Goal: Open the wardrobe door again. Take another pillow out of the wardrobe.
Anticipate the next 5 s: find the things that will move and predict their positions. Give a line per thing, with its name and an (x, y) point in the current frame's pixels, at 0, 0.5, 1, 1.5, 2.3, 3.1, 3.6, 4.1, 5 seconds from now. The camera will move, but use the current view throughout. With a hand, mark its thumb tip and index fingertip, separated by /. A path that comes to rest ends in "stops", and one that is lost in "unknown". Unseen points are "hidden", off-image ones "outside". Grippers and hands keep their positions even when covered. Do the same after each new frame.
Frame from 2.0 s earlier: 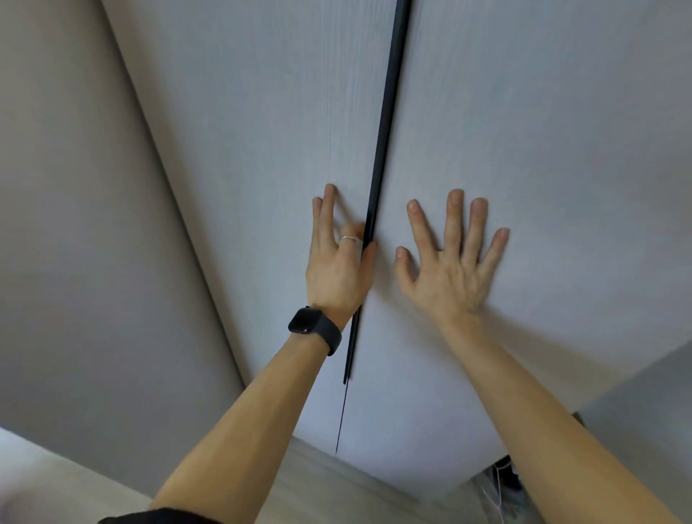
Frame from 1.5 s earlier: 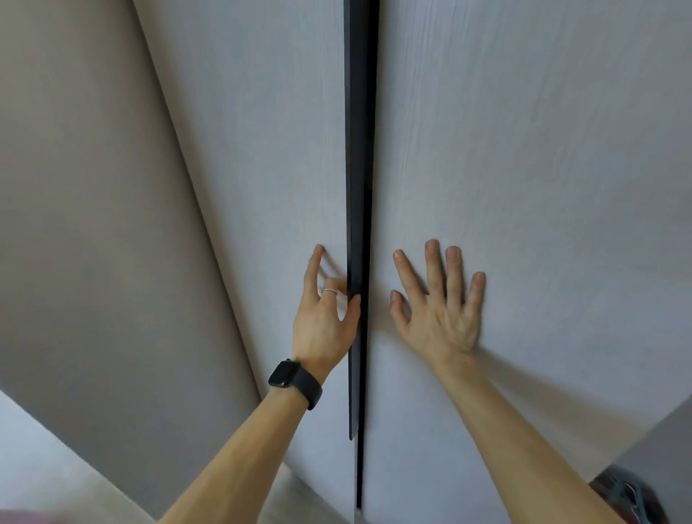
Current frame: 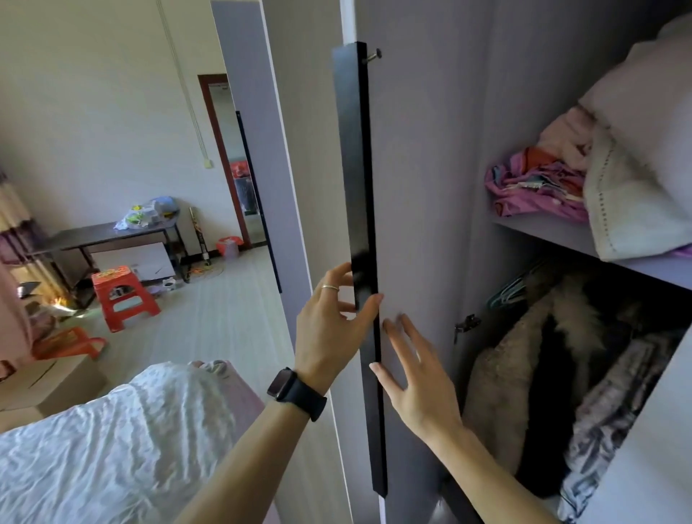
wardrobe door with long black handle: (413, 259) (384, 259) (383, 97) stops
plain wardrobe door without handle: (651, 459) (651, 459) (651, 459) outside outside hidden hidden hidden hidden
left hand: (381, 295)/(356, 259) (364, 342)/(353, 309) (623, 406)/(625, 375) outside (654, 378)/(665, 409) unknown
right hand: (369, 367)/(390, 317) (403, 377)/(422, 336) outside outside outside unknown

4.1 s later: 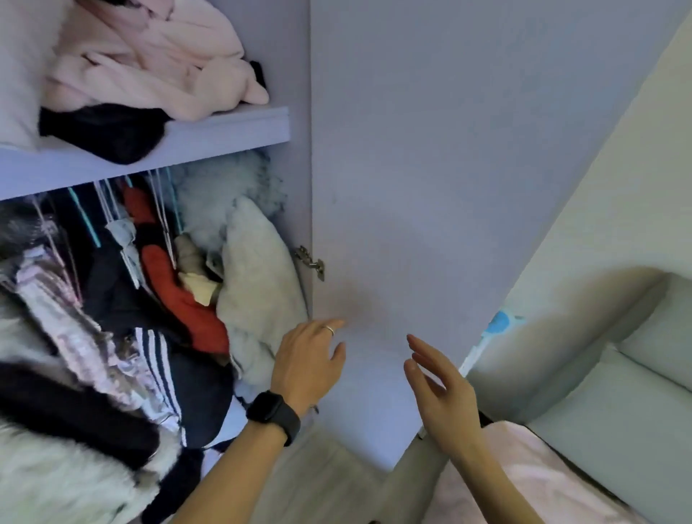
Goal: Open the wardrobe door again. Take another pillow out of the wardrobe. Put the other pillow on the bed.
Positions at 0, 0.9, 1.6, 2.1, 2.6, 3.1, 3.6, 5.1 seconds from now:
pale pink pillow with bow patch: (24, 65) (24, 65) outside outside outside outside outside outside
left hand: (342, 341)/(343, 316) outside outside outside outside unknown
right hand: (407, 364)/(407, 337) outside outside outside outside outside outside outside

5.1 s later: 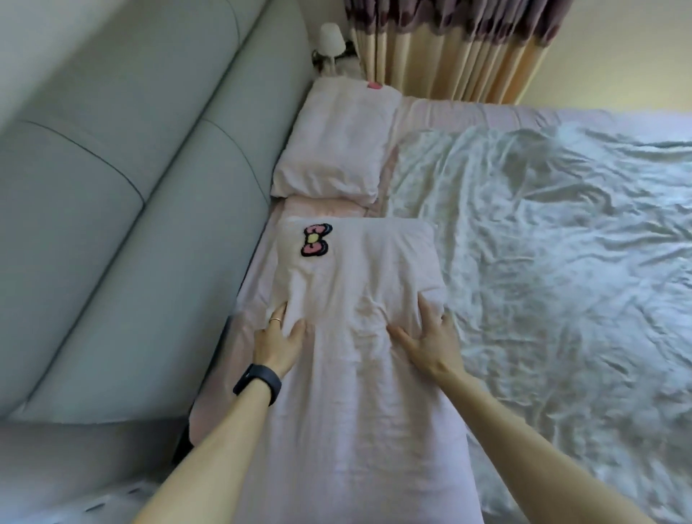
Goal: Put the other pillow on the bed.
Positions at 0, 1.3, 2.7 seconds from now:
pale pink pillow with bow patch: (362, 362) (277, 278) (287, 291)
left hand: (304, 317)/(290, 302) (252, 244)/(239, 240) (286, 262)/(279, 245)
right hand: (391, 324)/(421, 293) (301, 259)/(324, 245) (298, 260)/(307, 241)

